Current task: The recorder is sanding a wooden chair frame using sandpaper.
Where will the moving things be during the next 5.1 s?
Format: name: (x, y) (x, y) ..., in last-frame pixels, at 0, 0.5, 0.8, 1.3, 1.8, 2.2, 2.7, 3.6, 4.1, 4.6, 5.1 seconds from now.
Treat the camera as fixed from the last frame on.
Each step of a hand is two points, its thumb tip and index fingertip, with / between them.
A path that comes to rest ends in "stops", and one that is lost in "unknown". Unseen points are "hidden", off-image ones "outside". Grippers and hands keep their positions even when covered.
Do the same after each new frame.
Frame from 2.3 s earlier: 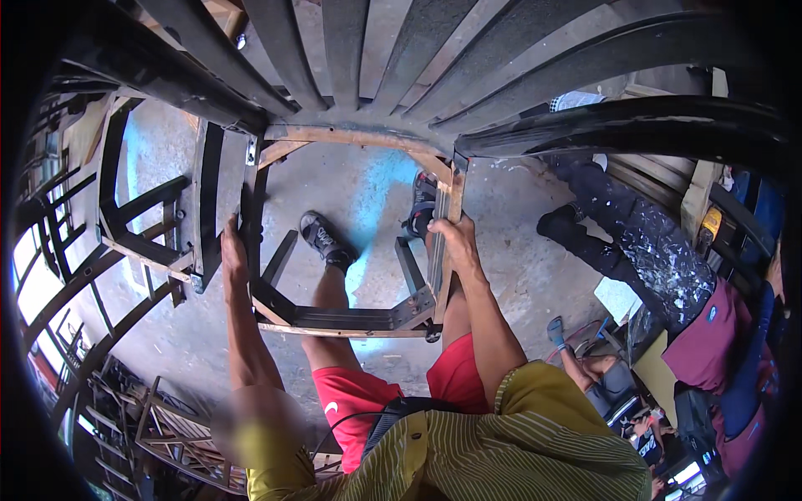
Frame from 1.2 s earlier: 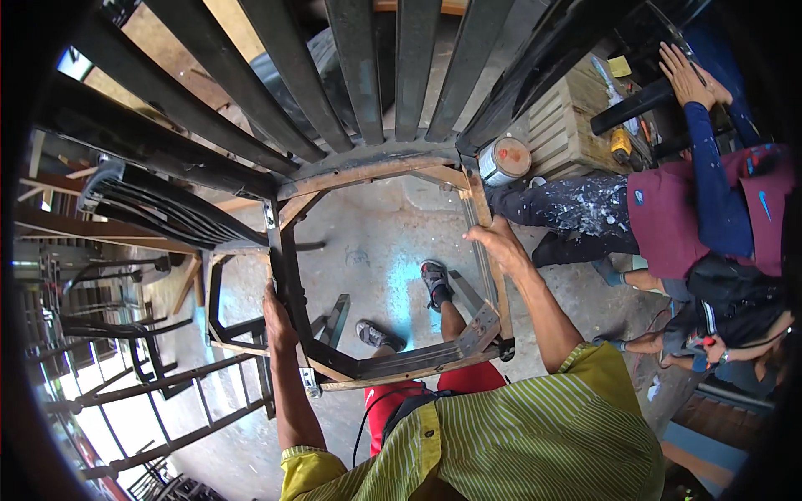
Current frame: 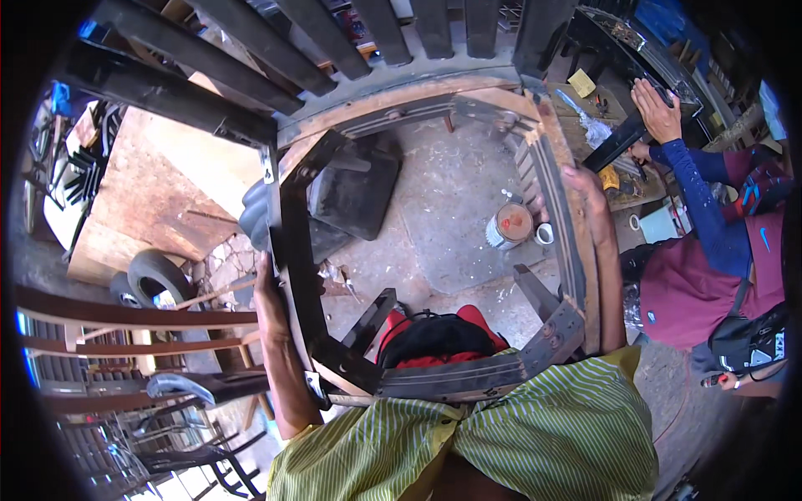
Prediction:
black slat-back wooden chair frame: (395, 100) outside outside outside outside outside outside outside outside outside outside
folded gray sandpaper: (269, 240) (257, 64) (287, 10) outside outside outside outside hidden hidden outside outside
left hand: (262, 250)/(301, 255) (252, 69)/(292, 79) (289, 12)/(320, 22) outside outside outside outside outside outside outside outside
right hand: (565, 166)/(543, 175) (575, 6)/(548, 16) outside outside outside outside outside outside outside outside outside

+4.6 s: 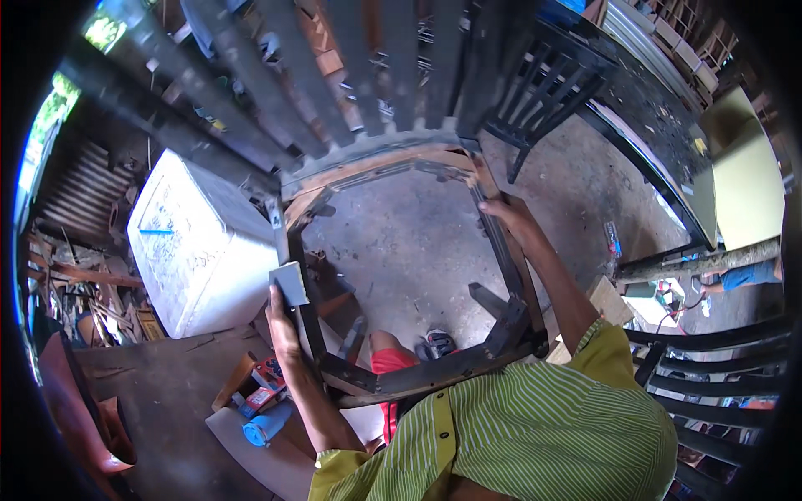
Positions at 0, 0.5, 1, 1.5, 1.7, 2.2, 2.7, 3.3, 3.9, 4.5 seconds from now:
black slat-back wooden chair frame: (376, 160) (397, 156) (449, 191) (453, 209) (456, 211) (458, 204) stops
folded gray sandpaper: (289, 284) (302, 235) (359, 234) (372, 236) (372, 235) (376, 227) (379, 221) (341, 268) (376, 318) (373, 325)
left hand: (271, 285)/(298, 286) (284, 227)/(305, 236) (347, 225)/(360, 237) (363, 231)/(366, 236) (366, 230)/(369, 239) (371, 222)/(377, 235) (370, 217)/(378, 228) (329, 254)/(348, 253) (381, 306)/(384, 307) (371, 314)/(376, 312)
right hand: (480, 204)/(479, 208) (475, 219)/(477, 222) (491, 246)/(492, 252) (487, 259)/(488, 263) (487, 262)/(488, 265) (487, 252)/(487, 259) (485, 270)/(492, 269) (428, 345)/(433, 347) (427, 350)/(433, 345) (420, 353)/(427, 349)

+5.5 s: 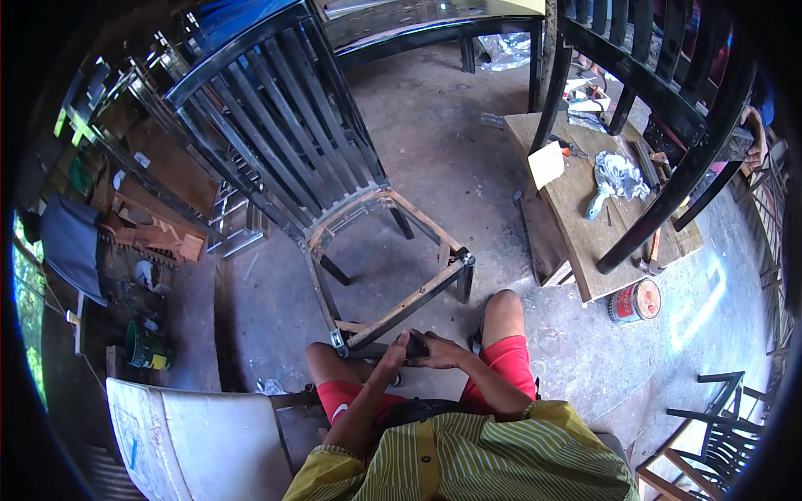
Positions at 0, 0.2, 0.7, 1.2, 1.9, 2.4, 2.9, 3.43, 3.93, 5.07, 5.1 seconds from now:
black slat-back wooden chair frame: (345, 207) (345, 207) (345, 207) (345, 207) (345, 207) (345, 207) (345, 207) (388, 270) (388, 283) (378, 277) (376, 277)
folded gray sandpaper: (416, 346) (417, 348) (414, 363) (415, 349) (426, 335) (460, 307) (466, 303) (465, 306) (456, 317) (453, 334) (453, 333)
left hand: (403, 330)/(415, 338) (404, 334)/(420, 345) (402, 347)/(414, 358) (284, 367)/(290, 374) (411, 336)/(401, 306) (438, 350)/(435, 342) (372, 339)/(363, 313) (354, 338)/(355, 340) (347, 350)/(360, 330) (339, 335)/(344, 335) (339, 333)/(343, 335)
right hand: (411, 366)/(415, 329) (413, 370)/(415, 331) (424, 373)/(418, 355) (421, 365)/(420, 343) (426, 350)/(434, 335) (448, 305)/(463, 295) (456, 306)/(466, 293) (453, 309)/(459, 308) (445, 324)/(459, 311) (445, 339)/(451, 328) (445, 340)/(451, 329)

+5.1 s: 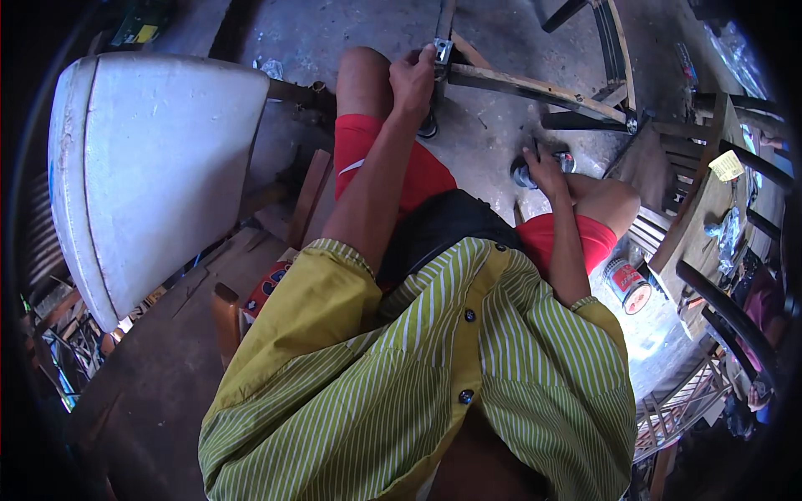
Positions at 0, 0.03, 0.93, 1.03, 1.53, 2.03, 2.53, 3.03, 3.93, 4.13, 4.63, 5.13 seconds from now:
black slat-back wooden chair frame: (533, 31) (532, 30) (542, 37) (543, 34) (545, 35) (541, 35) outside outside outside outside outside outside
folded gray sandpaper: (536, 149) (536, 148) (528, 147) (526, 146) (522, 144) (526, 148) (537, 158) (545, 163) (610, 165) (608, 168) (589, 163) (575, 157)
left hand: (430, 47)/(430, 52) (433, 46)/(429, 50) (427, 49)/(422, 53) (428, 46)/(419, 52) (427, 44)/(417, 47) (431, 47)/(423, 49) (426, 51)/(452, 58) (451, 75)/(462, 83) (463, 84)/(472, 86) (464, 85)/(472, 90) (462, 81)/(469, 80) (452, 73)/(459, 75)
right hand: (527, 147)/(535, 141) (526, 148)/(535, 141) (520, 152)/(530, 143) (518, 151)/(530, 141) (516, 150)/(527, 139) (516, 152)/(528, 141) (527, 160)/(533, 148) (537, 167)/(546, 150) (600, 169)/(615, 148) (598, 174)/(613, 155) (579, 167)/(592, 144) (566, 162)/(575, 137)

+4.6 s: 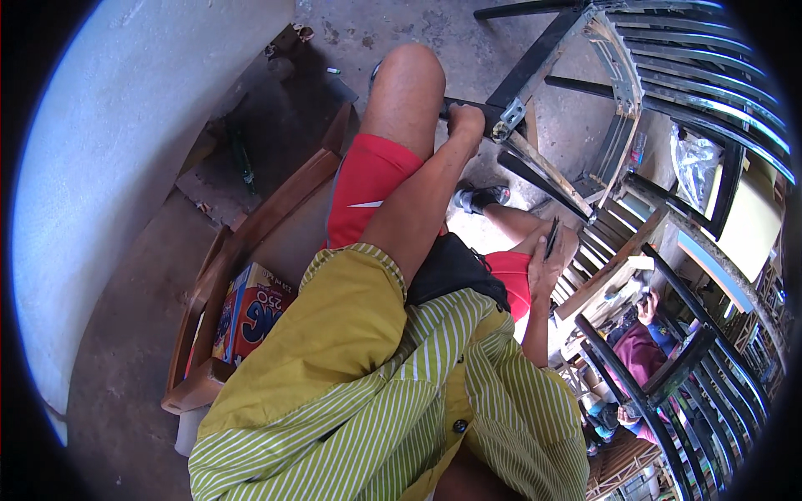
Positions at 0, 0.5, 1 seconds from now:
folded gray sandpaper: (551, 238) (547, 234) (536, 257)
left hand: (476, 113)/(480, 114) (473, 102)/(475, 105) (498, 89)/(492, 84)
right hand: (543, 239)/(559, 224) (539, 236)/(553, 218) (526, 260)/(549, 244)

